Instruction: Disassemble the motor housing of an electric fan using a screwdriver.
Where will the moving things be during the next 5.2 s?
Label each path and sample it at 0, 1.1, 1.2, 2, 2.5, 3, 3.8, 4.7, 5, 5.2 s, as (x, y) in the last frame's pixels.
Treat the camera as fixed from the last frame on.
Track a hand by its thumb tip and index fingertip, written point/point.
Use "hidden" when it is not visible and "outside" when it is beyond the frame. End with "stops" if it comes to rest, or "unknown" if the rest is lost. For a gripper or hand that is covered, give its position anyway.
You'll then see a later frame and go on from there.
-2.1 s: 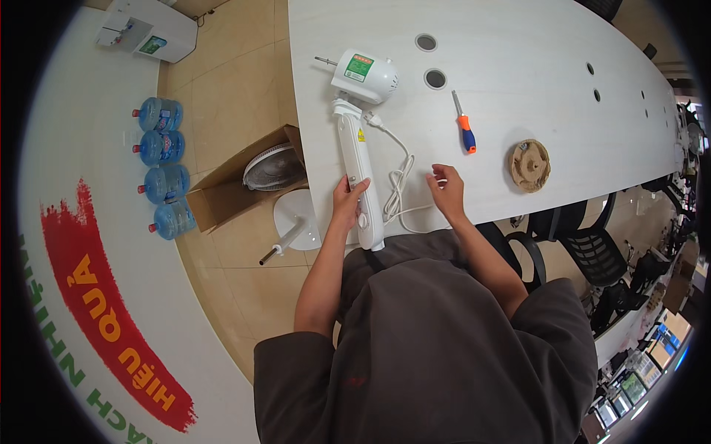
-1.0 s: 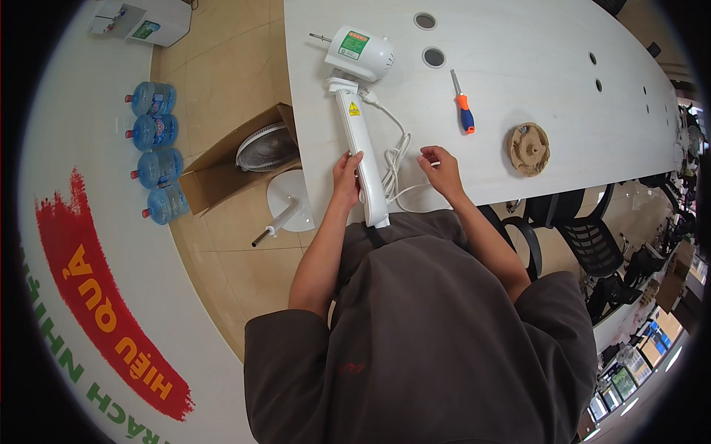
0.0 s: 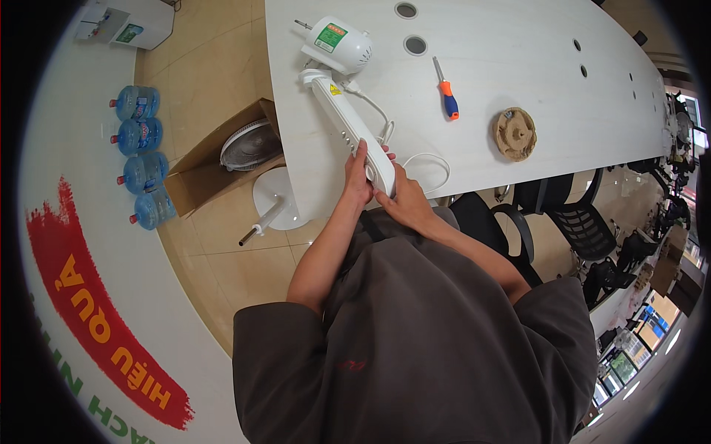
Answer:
white fan motor with control column and cord: (338, 102) (338, 102) (338, 102) (342, 104) (344, 103) (341, 104) (315, 116) stops
left hand: (360, 139)/(377, 145) (357, 145)/(375, 141) (356, 143)/(375, 139) (367, 161)/(366, 160) (384, 164)/(383, 173) (351, 144)/(349, 150) (347, 159)/(337, 151) (341, 160)/(323, 148) stops
right hand: (377, 193)/(394, 163) (386, 190)/(392, 168) (388, 188)/(392, 168) (392, 187)/(406, 156) (395, 184)/(405, 157) (391, 197)/(402, 163) (443, 167)/(442, 163) (514, 157)/(517, 157) (514, 160)/(518, 160) (524, 154)/(527, 155)

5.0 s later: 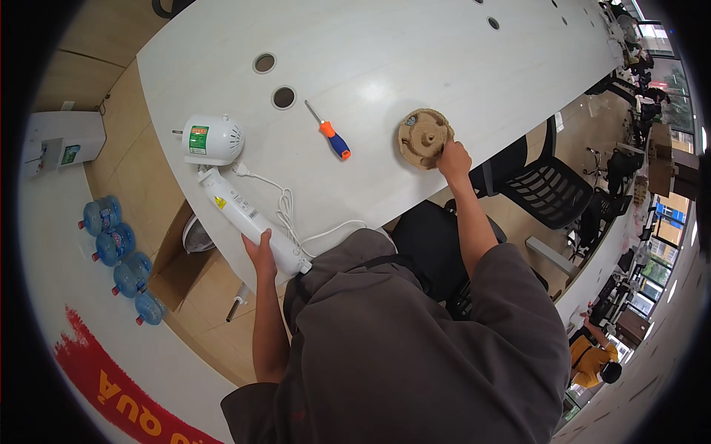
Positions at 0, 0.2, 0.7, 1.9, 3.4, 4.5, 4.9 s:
white fan motor with control column and cord: (227, 198) (227, 198) (228, 198) (233, 193) (239, 182) stops
left hand: (267, 231)/(250, 222) (267, 230)/(251, 223) (268, 230)/(252, 222) (276, 225)/(261, 220) (250, 186)/(225, 181) (251, 182)/(235, 174) (250, 180)/(233, 176)
right hand: (442, 156)/(447, 153) (451, 146)/(455, 144) (430, 116)/(423, 116) (421, 113)/(426, 113) (236, 173)/(234, 168) (226, 120)/(230, 126) (235, 92)/(234, 100)

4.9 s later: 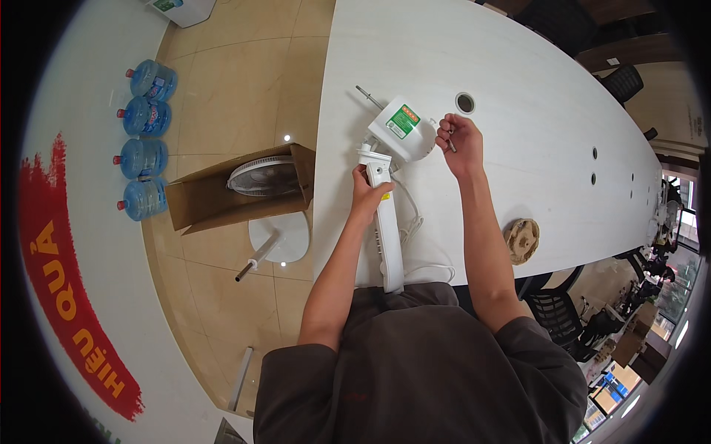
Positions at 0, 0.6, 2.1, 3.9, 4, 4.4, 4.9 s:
white fan motor with control column and cord: (379, 173) (378, 176) (431, 187) (432, 184) (430, 184) (430, 182) hidden
metal bolt: (451, 143) hidden hidden hidden hidden hidden (451, 178)
left hand: (393, 184)/(368, 165) (388, 188)/(368, 167) (441, 219)/(419, 191) (434, 215)/(419, 185) stops
right hand: (455, 114)/(449, 119) (372, 104)/(377, 98) (436, 106)/(433, 113) (451, 122)/(444, 122) (454, 127)/(448, 127) (458, 173)/(454, 162) (439, 178)/(442, 175)

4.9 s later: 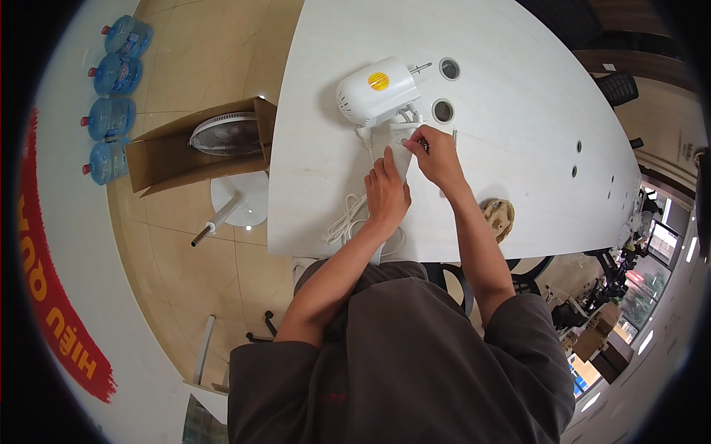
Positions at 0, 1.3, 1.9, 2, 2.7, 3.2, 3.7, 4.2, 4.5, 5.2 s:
metal bolt: (424, 145) hidden hidden hidden hidden hidden hidden hidden hidden (423, 172)

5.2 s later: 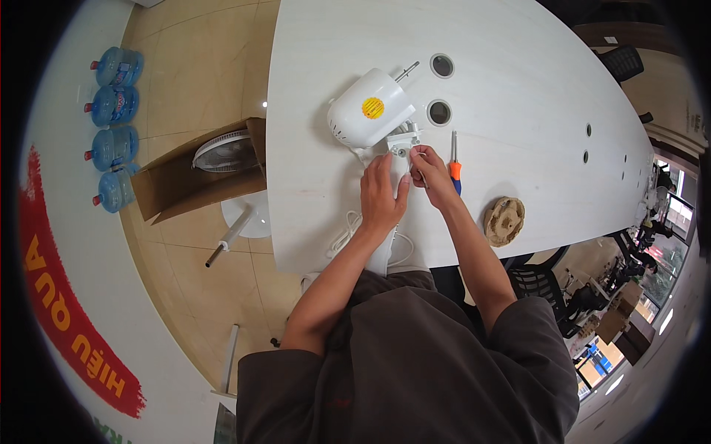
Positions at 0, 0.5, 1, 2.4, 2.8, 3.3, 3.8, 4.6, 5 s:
metal bolt: (423, 179) (419, 180) hidden (417, 157) (403, 149) hidden hidden hidden hidden
left hand: (404, 177)/(390, 154) (398, 166)/(395, 153) (396, 165)/(387, 151) (397, 176)/(386, 155) (392, 176)/(380, 156) (394, 178)/(383, 156) (399, 179)/(388, 157) (409, 174)/(386, 153) (413, 174)/(393, 152)
right hand: (412, 151)/(410, 153) (425, 146)/(410, 151) (409, 152)/(402, 152) (421, 151)/(419, 140) (410, 143)/(417, 138) (402, 148)/(403, 141) (407, 153)/(405, 144) (415, 151)/(409, 138) (424, 147)/(417, 132)

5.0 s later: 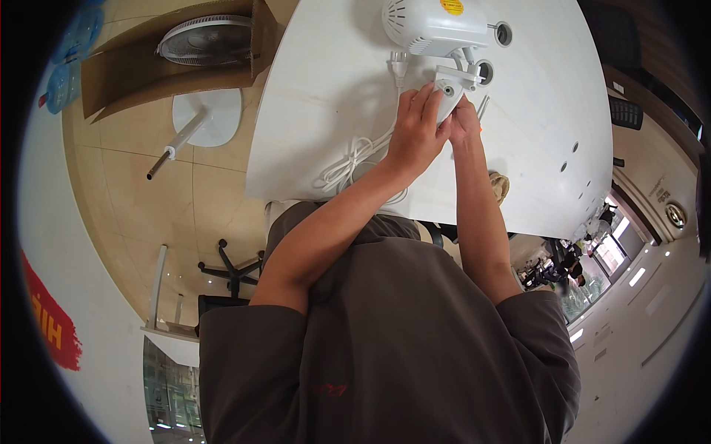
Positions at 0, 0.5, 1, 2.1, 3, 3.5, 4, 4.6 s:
right hand: (446, 95)/(443, 79) (446, 89)/(434, 82) (446, 91)/(435, 81) (445, 79)/(430, 78) (449, 78)/(435, 73) (459, 80)/(440, 70) (446, 81)/(433, 76) (442, 73)/(429, 71)

